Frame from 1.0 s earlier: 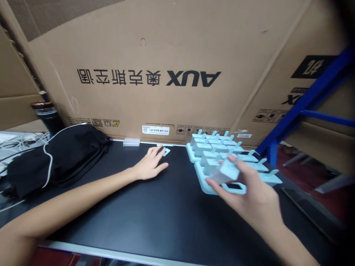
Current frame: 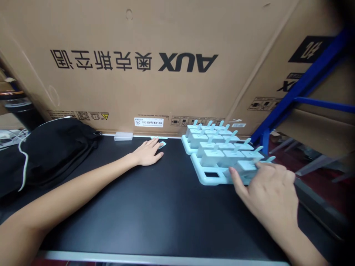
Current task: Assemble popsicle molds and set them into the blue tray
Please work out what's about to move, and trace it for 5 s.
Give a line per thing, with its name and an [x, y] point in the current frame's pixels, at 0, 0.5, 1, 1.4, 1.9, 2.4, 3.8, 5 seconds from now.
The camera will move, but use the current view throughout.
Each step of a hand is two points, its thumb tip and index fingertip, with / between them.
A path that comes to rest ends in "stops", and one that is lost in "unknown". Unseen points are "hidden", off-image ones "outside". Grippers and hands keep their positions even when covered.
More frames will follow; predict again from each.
assembled popsicle mold with blue lid: [244, 171] [236, 168] stops
translucent popsicle mold cup: [123, 136] [123, 136] [124, 136] [141, 148] [166, 156] [163, 158] [162, 167] [162, 159]
blue slotted mold lid: [162, 145] [162, 145] [162, 145] [157, 163] [170, 151] [164, 152] [165, 159] [161, 150]
blue popsicle stick: [159, 137] [159, 137] [159, 137] [159, 137] [159, 137] [159, 137] [173, 154] [165, 143]
left hand: [163, 153]/[163, 144] [164, 152]/[163, 144] [127, 144]/[122, 136] [136, 155]/[136, 149] [175, 164]/[169, 148] [173, 166]/[162, 138] [162, 166]/[166, 159] [165, 158]/[152, 153]
right hand: [231, 171]/[253, 163] [225, 173]/[242, 158] [170, 158]/[165, 145] [164, 165]/[159, 164] [168, 151]/[170, 152] [167, 151]/[173, 151] [168, 154]/[171, 154] [164, 150]/[161, 139]

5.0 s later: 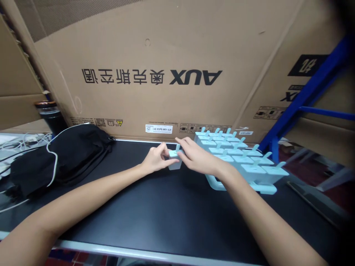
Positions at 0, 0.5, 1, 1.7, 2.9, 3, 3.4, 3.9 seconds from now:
assembled popsicle mold with blue lid: [251, 174] [251, 174] [251, 174] hidden hidden hidden hidden [200, 171]
translucent popsicle mold cup: [175, 163] [176, 163] [177, 164] [228, 174] hidden hidden [178, 171] [181, 168]
blue slotted mold lid: [174, 154] [173, 153] [193, 158] [229, 166] hidden hidden [180, 163] [181, 162]
blue popsicle stick: [177, 148] [176, 146] hidden hidden hidden hidden [182, 150] [183, 155]
blue popsicle mold tray: [242, 176] [242, 176] [242, 176] [242, 176] [217, 176] [208, 174] [200, 172] [201, 171]
left hand: [178, 162]/[165, 157] [174, 162]/[165, 163] [177, 173]/[166, 169] [175, 169]/[166, 171] [185, 192]/[184, 158] [182, 188]/[181, 156] [180, 183]/[183, 160] [180, 177]/[185, 154]
right hand: [178, 154]/[173, 144] [167, 159]/[169, 141] [180, 165]/[175, 160] [223, 170]/[229, 159] [189, 176]/[191, 157] [180, 177]/[182, 158] [190, 179]/[181, 162] [233, 152]/[250, 144]

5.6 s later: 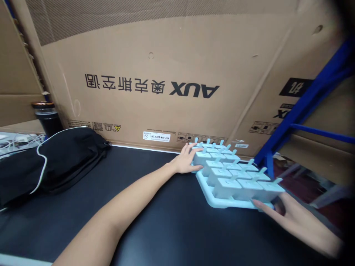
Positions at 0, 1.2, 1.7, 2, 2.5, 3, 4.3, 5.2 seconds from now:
blue popsicle mold tray: [215, 157] [224, 156] stops
translucent popsicle mold cup: [268, 194] hidden hidden [177, 150] [171, 151] [168, 159] [177, 155] [177, 155]
blue slotted mold lid: [271, 187] hidden hidden [173, 150] [163, 155] [154, 156] stops
blue popsicle stick: [278, 181] hidden hidden [162, 151] stops
translucent popsicle mold cup: [248, 192] [261, 194] [261, 194] [261, 194] [261, 194] [261, 194] [261, 194] [258, 192]
blue slotted mold lid: [250, 185] [264, 185] stops
translucent popsicle mold cup: [227, 191] [239, 191] stops
blue slotted mold lid: [229, 183] [243, 183] stops
left hand: [203, 169]/[203, 150] [216, 168]/[212, 146] [167, 155]/[164, 139] [157, 156]/[157, 143] [156, 155]/[158, 150] [158, 155]/[159, 150] [157, 156]/[158, 155] [156, 155]/[157, 152]

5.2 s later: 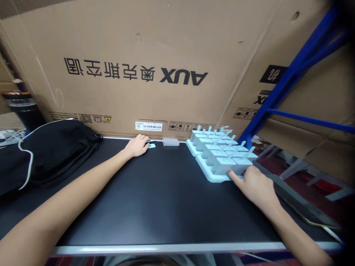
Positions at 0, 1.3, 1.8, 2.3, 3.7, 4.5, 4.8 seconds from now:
translucent popsicle mold cup: [239, 168] [163, 133] [154, 131] [149, 129] [145, 134] stops
blue slotted mold lid: [242, 161] [159, 132] [150, 133] [148, 139] [142, 142] stops
blue popsicle stick: [246, 156] [150, 132] [138, 147] stops
left hand: [149, 144]/[150, 141] [146, 145]/[145, 135] [146, 144]/[145, 142] [145, 143]/[143, 141] [142, 145]/[142, 141] [140, 142]/[140, 141] [140, 143]/[141, 141]
right hand: [229, 169]/[242, 175] [163, 141]/[165, 130] [150, 138]/[156, 131] [148, 137]/[152, 129] [150, 141]/[146, 136] [151, 144]/[146, 140] [151, 142]/[146, 137]

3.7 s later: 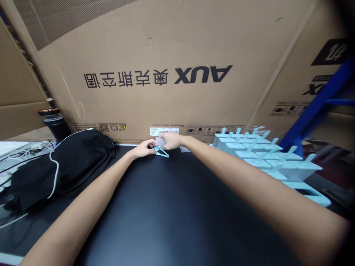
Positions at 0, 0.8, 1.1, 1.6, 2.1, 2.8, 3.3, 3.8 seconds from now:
translucent popsicle mold cup: [160, 141] [160, 146] [161, 144] [159, 143] [162, 142] [161, 142] [157, 135] [174, 154]
left hand: [158, 153]/[157, 148] [155, 149]/[155, 148] [155, 150]/[156, 148] [158, 154]/[158, 152] [159, 159]/[163, 153] [163, 160]/[163, 155] [163, 157]/[161, 154] [158, 153]/[162, 151]
right hand: [165, 148]/[161, 143] [167, 152]/[162, 147] [167, 149]/[161, 144] [164, 148]/[159, 140] [164, 149]/[161, 143] [164, 150]/[161, 143] [159, 142]/[158, 135] [180, 163]/[174, 156]

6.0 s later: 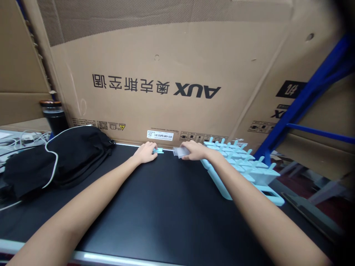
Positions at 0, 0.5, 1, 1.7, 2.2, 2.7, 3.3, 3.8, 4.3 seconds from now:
translucent popsicle mold cup: [183, 152] [180, 157] [180, 162] [180, 162] [180, 162] [180, 162] [180, 162] [180, 162] hidden
translucent popsicle mold cup: hidden hidden [238, 183] [235, 183] [211, 166] [161, 144] [158, 143] [161, 148] [171, 144]
blue slotted mold lid: hidden hidden [242, 176] [240, 175] [216, 152] [157, 143] [155, 145] [151, 153] [151, 153]
blue popsicle stick: hidden hidden hidden [244, 170] [220, 144] [151, 141] [149, 148] stops
left hand: [156, 153]/[157, 151] [156, 153]/[157, 151] [158, 151]/[158, 149] [157, 150]/[157, 149] [147, 140]/[149, 143] [150, 140]/[149, 140] [149, 145]/[151, 143] [143, 155]/[144, 151] [149, 156]/[144, 152]

